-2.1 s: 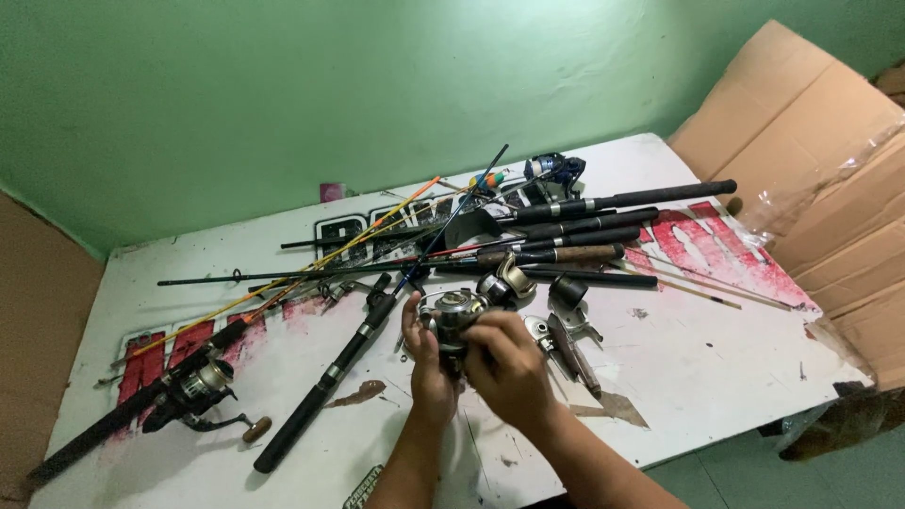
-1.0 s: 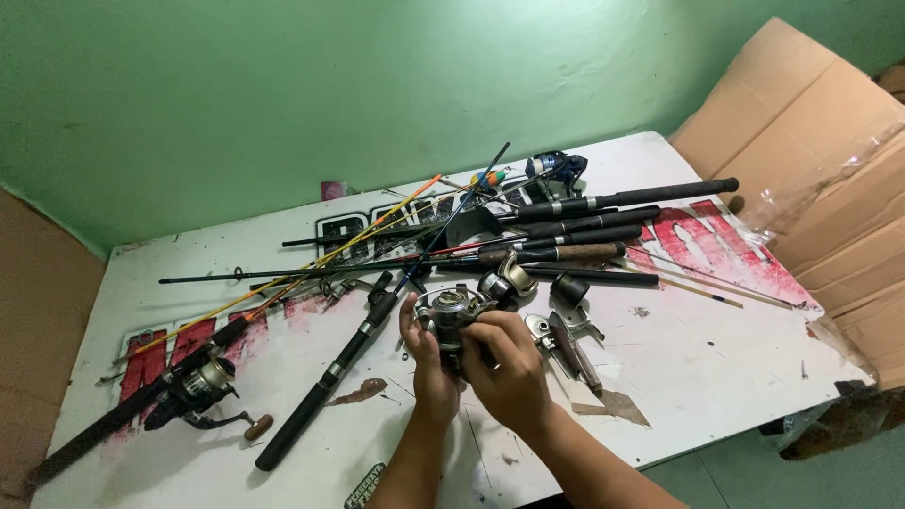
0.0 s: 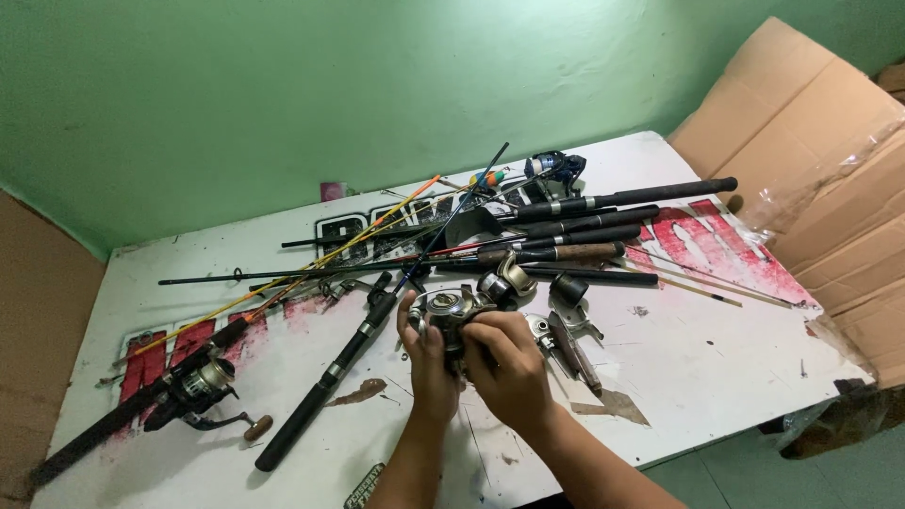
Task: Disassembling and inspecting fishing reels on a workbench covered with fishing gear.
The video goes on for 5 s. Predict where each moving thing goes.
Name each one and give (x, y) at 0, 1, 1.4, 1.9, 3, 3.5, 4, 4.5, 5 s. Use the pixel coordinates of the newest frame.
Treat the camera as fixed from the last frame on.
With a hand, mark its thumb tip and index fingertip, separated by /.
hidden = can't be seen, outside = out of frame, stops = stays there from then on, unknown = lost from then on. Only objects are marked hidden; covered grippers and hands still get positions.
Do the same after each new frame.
right hand: (466, 341)/(465, 331) (461, 339)/(461, 331) (446, 350)/(445, 347) (458, 343)/(459, 338) (452, 351)/(451, 347) (461, 343)/(463, 340) (452, 349)/(450, 345) (449, 354)/(448, 349) (449, 361)/(449, 362)

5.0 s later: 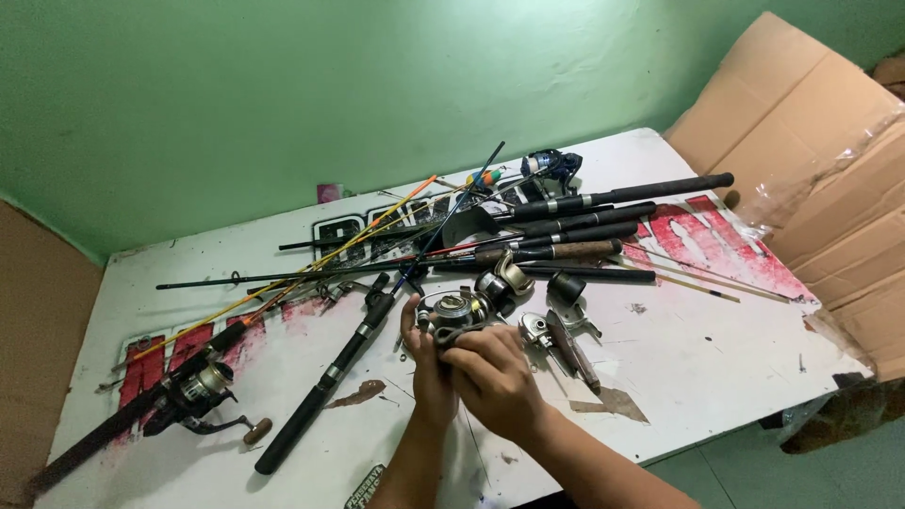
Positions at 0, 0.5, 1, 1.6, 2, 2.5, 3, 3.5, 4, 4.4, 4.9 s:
right hand: (444, 360)/(444, 361) (448, 358)/(447, 353) (463, 346)/(461, 341) (449, 351)/(451, 348) (454, 347)/(455, 344) (450, 355)/(447, 354) (450, 350)/(446, 349) (441, 351)/(437, 343) (445, 349)/(441, 345) (457, 347)/(453, 340) (448, 349)/(442, 349)

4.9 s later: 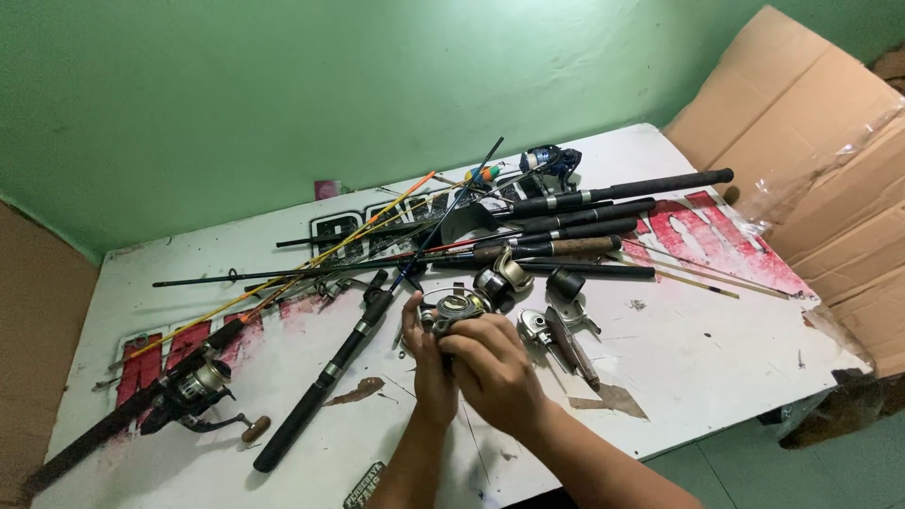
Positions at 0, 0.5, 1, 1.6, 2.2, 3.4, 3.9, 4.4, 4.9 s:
silver spinning reel: (451, 310) (445, 311) (445, 312) (448, 314) (436, 326) (452, 360) (441, 348) (433, 344) (447, 330)
gray-brown cloth: (451, 324) (446, 333) hidden hidden (480, 355) (472, 352) (478, 358) (528, 321) (482, 340)
left hand: (426, 333)/(418, 296) (414, 335)/(411, 297) (421, 334)/(411, 296) (424, 335)/(414, 297) (426, 342)/(399, 302) (480, 377)/(460, 315) (441, 355)/(421, 306) (397, 332)/(428, 305) (405, 337)/(427, 293)
right hand: (449, 349)/(444, 348) (436, 361)/(432, 361) (449, 351)/(447, 349) (449, 349)/(450, 355) (489, 328)/(489, 322) (470, 350)/(461, 341) (461, 366)/(461, 337) (530, 291)/(528, 283) (482, 327)/(471, 315)

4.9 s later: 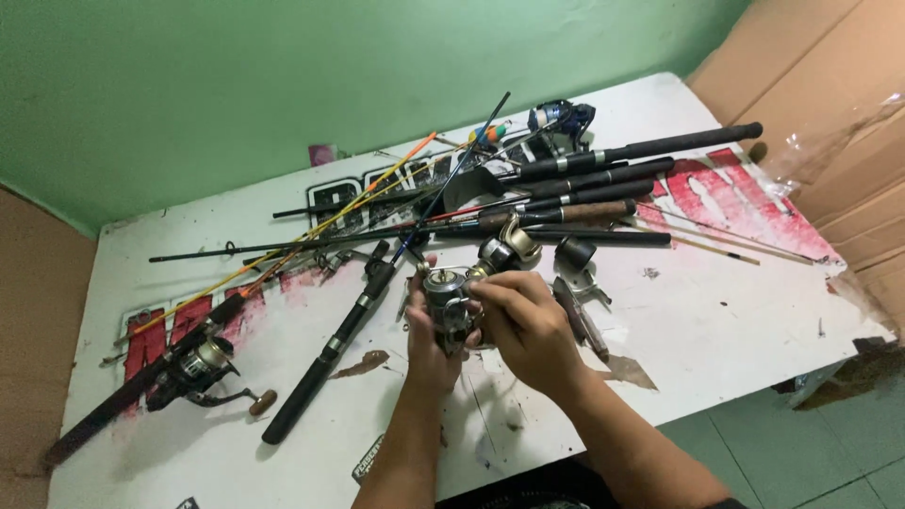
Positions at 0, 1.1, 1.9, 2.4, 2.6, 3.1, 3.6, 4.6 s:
silver spinning reel: (447, 300) (440, 304) (444, 319) (433, 309) (436, 307) (432, 309) (437, 302) (446, 312)
gray-brown cloth: (482, 311) (488, 319) (489, 320) (492, 317) (488, 327) (513, 315) (517, 309) (519, 301)
left hand: (403, 308)/(426, 261) (412, 309)/(440, 260) (386, 311)/(462, 280) (378, 299)/(435, 269) (383, 309)/(433, 278) (420, 304)/(424, 282) (425, 302)/(426, 282) (422, 315)/(436, 289)
right hand: (483, 298)/(470, 285) (488, 300)/(473, 293) (480, 309)/(476, 294) (494, 295)/(494, 285) (466, 314)/(465, 304) (513, 292)/(508, 277) (490, 304)/(495, 276) (519, 299)/(516, 280)

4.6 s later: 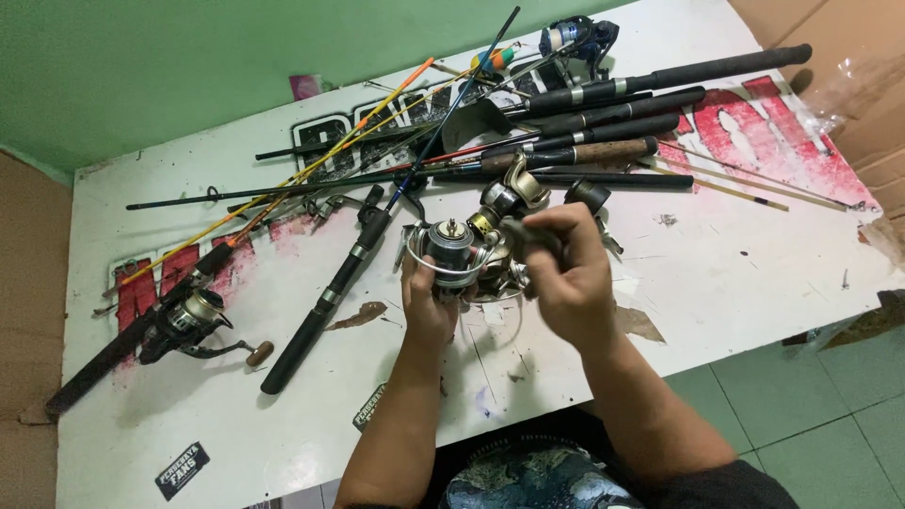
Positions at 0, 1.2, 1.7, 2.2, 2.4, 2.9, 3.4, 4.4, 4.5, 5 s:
silver spinning reel: (450, 254) (453, 231) (453, 231) (445, 238) (442, 238) (423, 252) (418, 235) (406, 235) stops
gray-brown cloth: (530, 245) hidden hidden (484, 268) (486, 268) (477, 264) (415, 273) (448, 301) (470, 315) (512, 297)
left hand: (422, 258)/(439, 229) (463, 248)/(439, 227) (475, 249)/(441, 231) (433, 238)/(433, 219) (429, 238)/(428, 216) (395, 258)/(417, 232) (385, 246)/(416, 218) (377, 241)/(423, 233) (384, 237)/(401, 214) (361, 227)/(402, 217)
right hand: (530, 243)/(528, 221) (456, 274)/(447, 251) (456, 268)/(444, 246) (485, 254)/(466, 246) (488, 255)/(466, 243) (473, 256)/(472, 252) (433, 280)/(414, 280) (445, 307)/(434, 299) (472, 302)/(462, 288) (571, 239)/(568, 226)

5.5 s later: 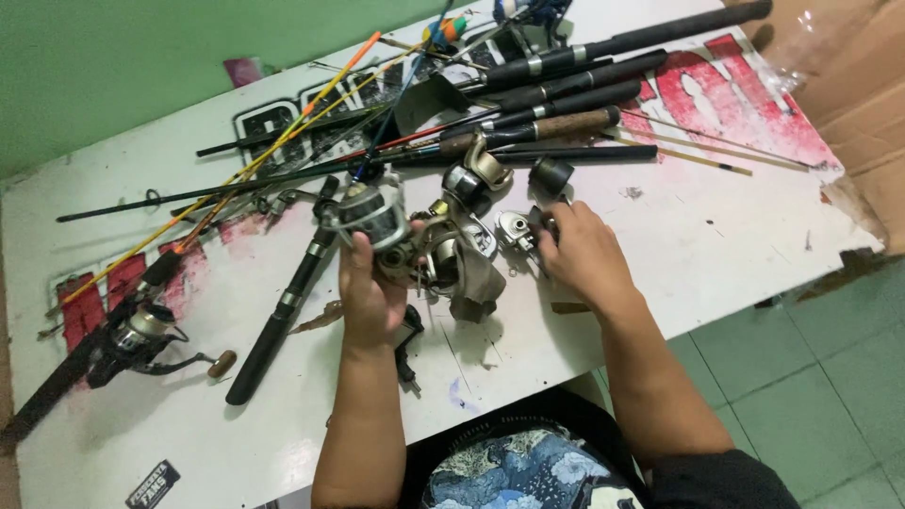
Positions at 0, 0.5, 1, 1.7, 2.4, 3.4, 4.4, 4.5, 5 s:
silver spinning reel: (375, 225) (382, 236) (409, 252) (430, 267) (437, 243) (462, 223) (416, 234) (410, 236) (411, 242)
brown-handled hand tool: (549, 230) (539, 241) (463, 228) (490, 234) (521, 240) hidden (471, 243) (466, 258) (479, 253)
left hand: (349, 227)/(365, 198) (368, 247)/(371, 208) (382, 253)/(393, 219) (425, 289)/(416, 238) (422, 258)/(435, 220) (441, 353)/(436, 201) (416, 263)/(407, 199) (417, 256)/(404, 203) (373, 244)/(397, 201)
right hand: (544, 239)/(551, 219) (558, 247)/(553, 209) (467, 245)/(452, 201) (427, 299)/(413, 234) (436, 263)/(429, 209) (446, 228)/(454, 179) (430, 262)/(427, 204) (425, 263)/(421, 219) (442, 249)/(437, 211)

